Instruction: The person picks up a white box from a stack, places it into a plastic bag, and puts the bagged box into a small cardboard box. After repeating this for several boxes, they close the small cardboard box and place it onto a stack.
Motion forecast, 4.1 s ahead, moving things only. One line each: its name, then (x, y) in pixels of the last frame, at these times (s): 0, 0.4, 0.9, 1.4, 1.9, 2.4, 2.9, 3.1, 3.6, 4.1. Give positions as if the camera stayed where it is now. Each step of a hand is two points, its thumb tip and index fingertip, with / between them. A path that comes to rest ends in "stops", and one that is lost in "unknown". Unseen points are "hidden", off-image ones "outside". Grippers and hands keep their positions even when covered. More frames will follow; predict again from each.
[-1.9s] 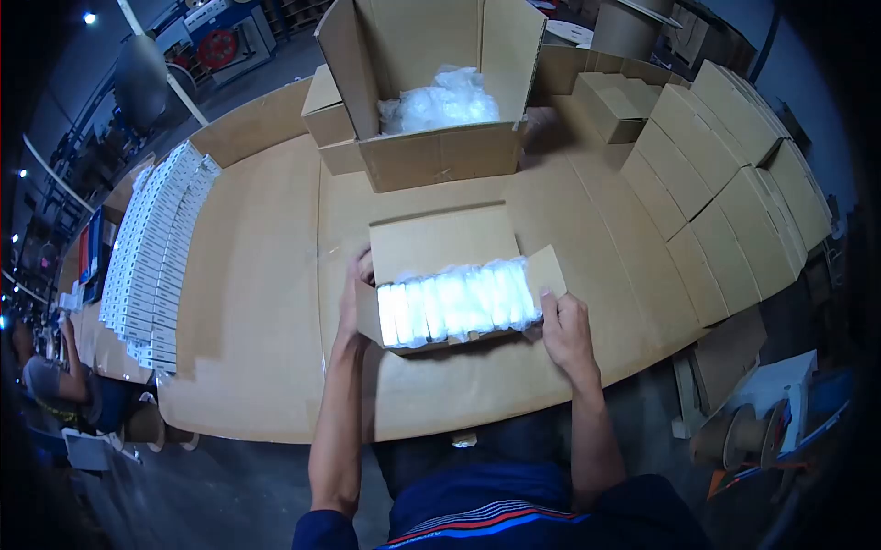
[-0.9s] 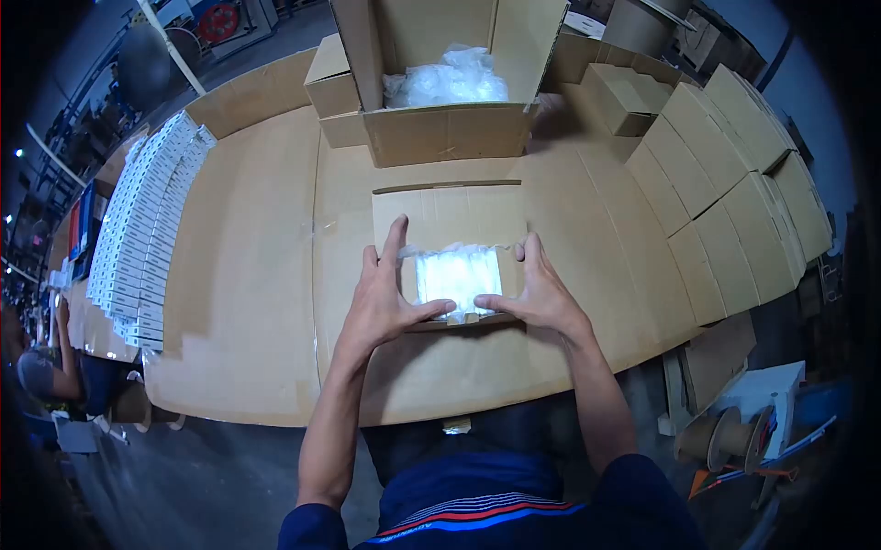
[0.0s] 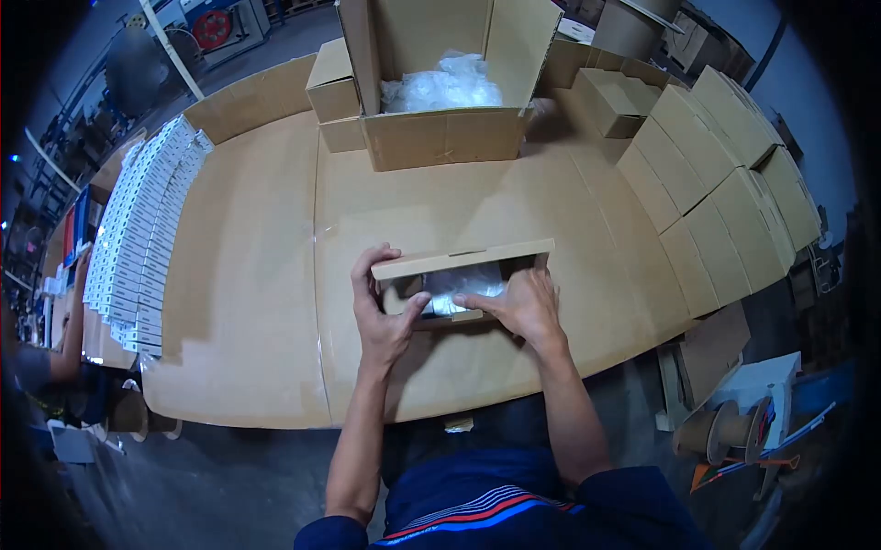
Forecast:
small brown cardboard box with lid: (461, 282) (462, 282) (462, 283) (463, 281) (459, 282) (457, 262) stops
left hand: (428, 293)/(381, 248) (417, 310)/(406, 291) (451, 336)/(448, 304) (451, 330)/(458, 317) (451, 323)/(451, 294) (443, 301)/(448, 283) (450, 301)/(448, 296) stops
right hand: (458, 305)/(513, 258) (486, 327)/(498, 306) (485, 329)/(488, 319) (534, 302)/(542, 295) (486, 328)/(483, 286) (487, 293)/(483, 277) (482, 297)/(482, 291) (482, 297)/(482, 296) stops

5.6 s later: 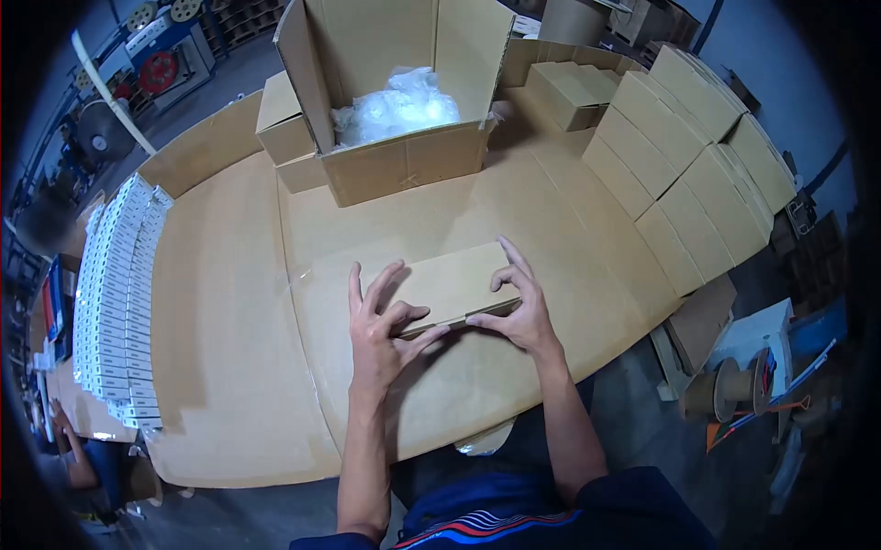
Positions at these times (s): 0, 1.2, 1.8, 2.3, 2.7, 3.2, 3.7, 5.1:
small brown cardboard box with lid: (445, 290) (775, 243) (764, 172) (762, 172) stops
small brown cardboard box with lid: (560, 96) (560, 96) (560, 96) (560, 96) (560, 96) (560, 82) (552, 86) (426, 323)
left hand: (440, 331)/(421, 312) (735, 230)/(754, 180) (733, 137)/(748, 119) (730, 129)/(737, 107) (687, 111)/(684, 101) (588, 92)/(584, 87) (590, 100)/(565, 88) (363, 282)/(334, 266)
right hand: (470, 316)/(499, 289) (777, 303)/(808, 285) (776, 201)/(797, 200) (778, 208)/(797, 202) (736, 170)/(747, 157) (559, 99)/(587, 88) (553, 113)/(589, 104) (484, 318)/(500, 256)

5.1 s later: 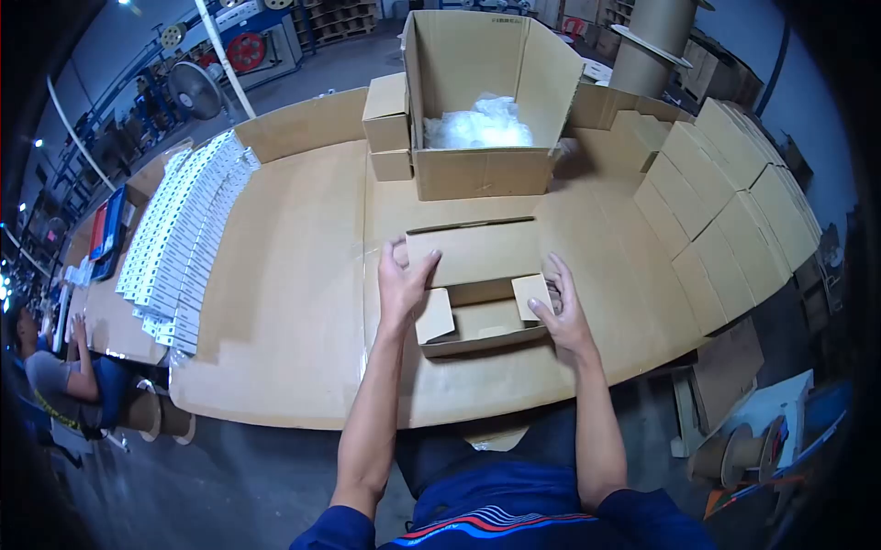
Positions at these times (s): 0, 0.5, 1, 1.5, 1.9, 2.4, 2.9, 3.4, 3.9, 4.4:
small brown cardboard box with lid: (479, 305) (479, 307) (482, 275) (478, 205) (480, 199) stops
small white box with logo: hidden hidden hidden hidden hidden hidden (149, 308) (149, 332) (258, 292) (451, 146)
left hand: (438, 253)/(414, 237) (437, 284)/(388, 253) (419, 271)/(410, 248) (393, 197)/(405, 196) (433, 187)/(423, 175) (205, 312)/(186, 298) (151, 324)/(137, 304) (150, 351)/(140, 337) (268, 320)/(257, 313) (421, 119)/(415, 123)
right hand: (530, 304)/(551, 255) (524, 310)/(532, 275) (551, 270)/(541, 239) (549, 188)/(537, 183) (533, 178)/(538, 171) (297, 283)/(286, 264) (174, 297)/(149, 289) (174, 300)/(150, 288) (272, 284)/(270, 265) (462, 154)/(446, 149)

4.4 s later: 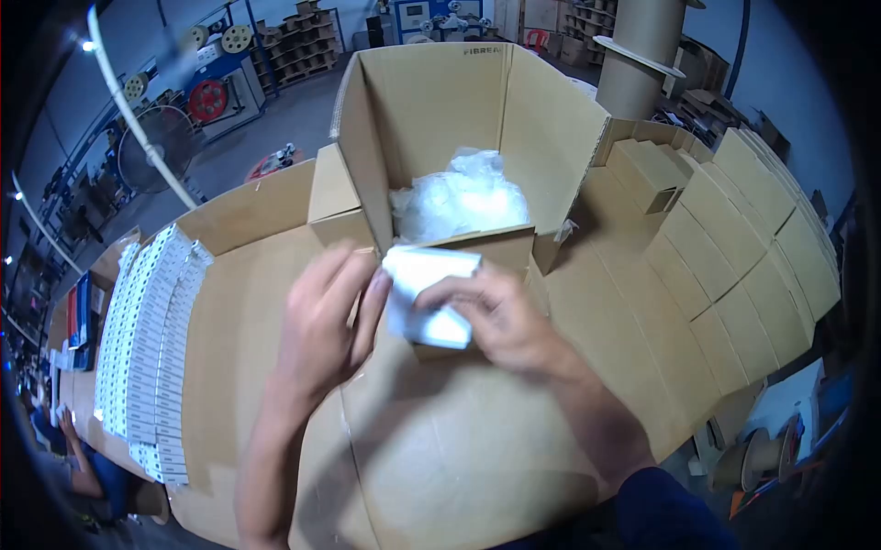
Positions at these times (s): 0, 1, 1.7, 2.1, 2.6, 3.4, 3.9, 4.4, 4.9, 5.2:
small white box with logo: (431, 296) (494, 149) (556, 200) (555, 426) (564, 471) (552, 473) (547, 473) (547, 472) (578, 494) (576, 502)
clear plastic bag: hidden (443, 194) (502, 227) (518, 457) (523, 505) (503, 493) (504, 506) (502, 503) (513, 512) (508, 512)
left hand: (379, 276)/(371, 280) (432, 183)/(438, 170) (461, 256)/(453, 215) (504, 445)/(504, 444) (527, 483)/(513, 487) (508, 488)/(497, 476) (473, 500)/(471, 481) (521, 516)/(506, 496) stops
right hand: (449, 306)/(424, 304) (488, 157)/(476, 148) (554, 217)/(546, 211) (539, 457)/(542, 449) (547, 500)/(553, 488) (538, 498)/(533, 489) (536, 500)/(539, 496) (542, 497)/(543, 485) (584, 500)/(618, 480) (589, 505)/(613, 488)

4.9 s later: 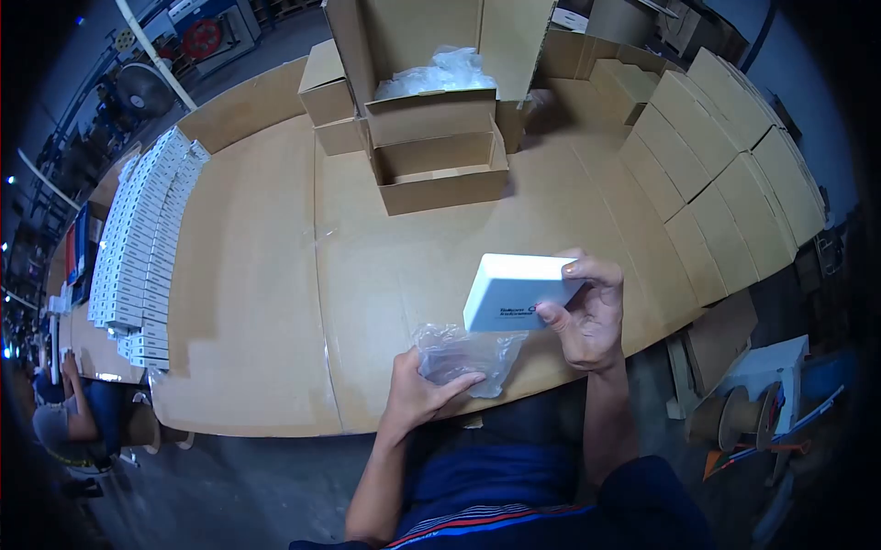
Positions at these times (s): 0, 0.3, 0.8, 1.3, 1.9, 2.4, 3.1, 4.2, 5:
small white box with logo: (523, 293) (523, 303) (510, 300) (458, 304) (440, 300) (462, 313) (459, 321) (460, 337) (464, 283)
clear plastic bag: (468, 357) (464, 357) (458, 352) (460, 354) (450, 354) (458, 341) (457, 324) (455, 335) (458, 286)
left hand: (479, 377)/(462, 348) (478, 370)/(458, 341) (473, 361)/(458, 339) (475, 362)/(455, 328) (417, 325)/(430, 308) (414, 324)/(418, 296) (412, 318)/(406, 277) (413, 313)/(424, 328) (436, 299)/(421, 267)
right hand: (533, 312)/(564, 272) (538, 316)/(559, 281) (531, 314)/(526, 316) (502, 298)/(469, 292) (495, 333)/(495, 300) (504, 323)/(504, 314) (471, 333)/(475, 297) (481, 346)/(476, 321) (492, 285)/(494, 272)

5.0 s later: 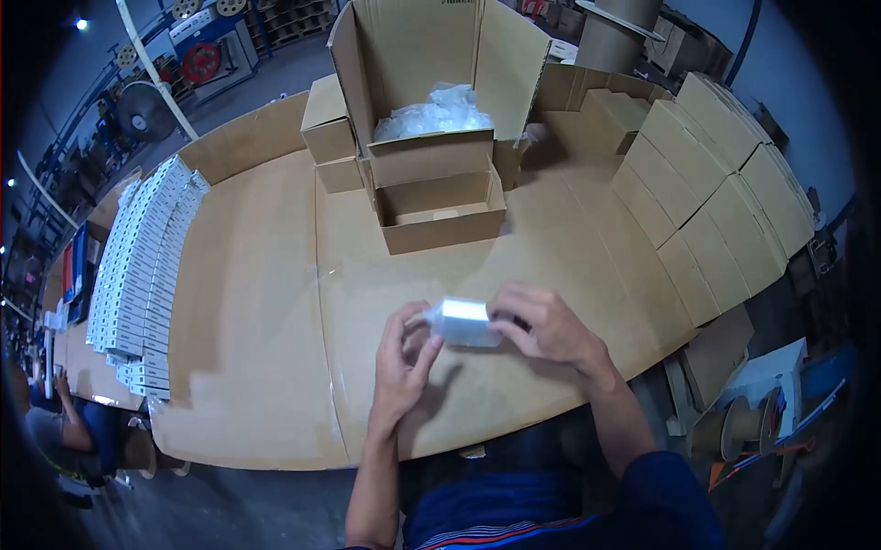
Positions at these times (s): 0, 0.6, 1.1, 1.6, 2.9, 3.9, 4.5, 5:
small white box with logo: (467, 322) (483, 180) (488, 189) stops
clear plastic bag: (461, 324) (482, 177) (485, 189) stops
small white box with logo: hidden hidden hidden hidden (122, 370) (225, 316) (456, 66) (461, 74)
left hand: (441, 338)/(426, 307) (419, 254)/(388, 218) (414, 259)/(387, 219) (373, 287)/(337, 234) (126, 384)/(116, 370) (212, 346)/(196, 341) (394, 95)/(397, 96) (386, 117)/(386, 114)
right hand: (495, 324)/(496, 311) (490, 190)/(496, 176) (492, 197)/(498, 193) (494, 199)/(512, 174) (140, 336)/(113, 327) (231, 317)/(221, 308) (455, 85)/(444, 79) (456, 86)/(446, 76)

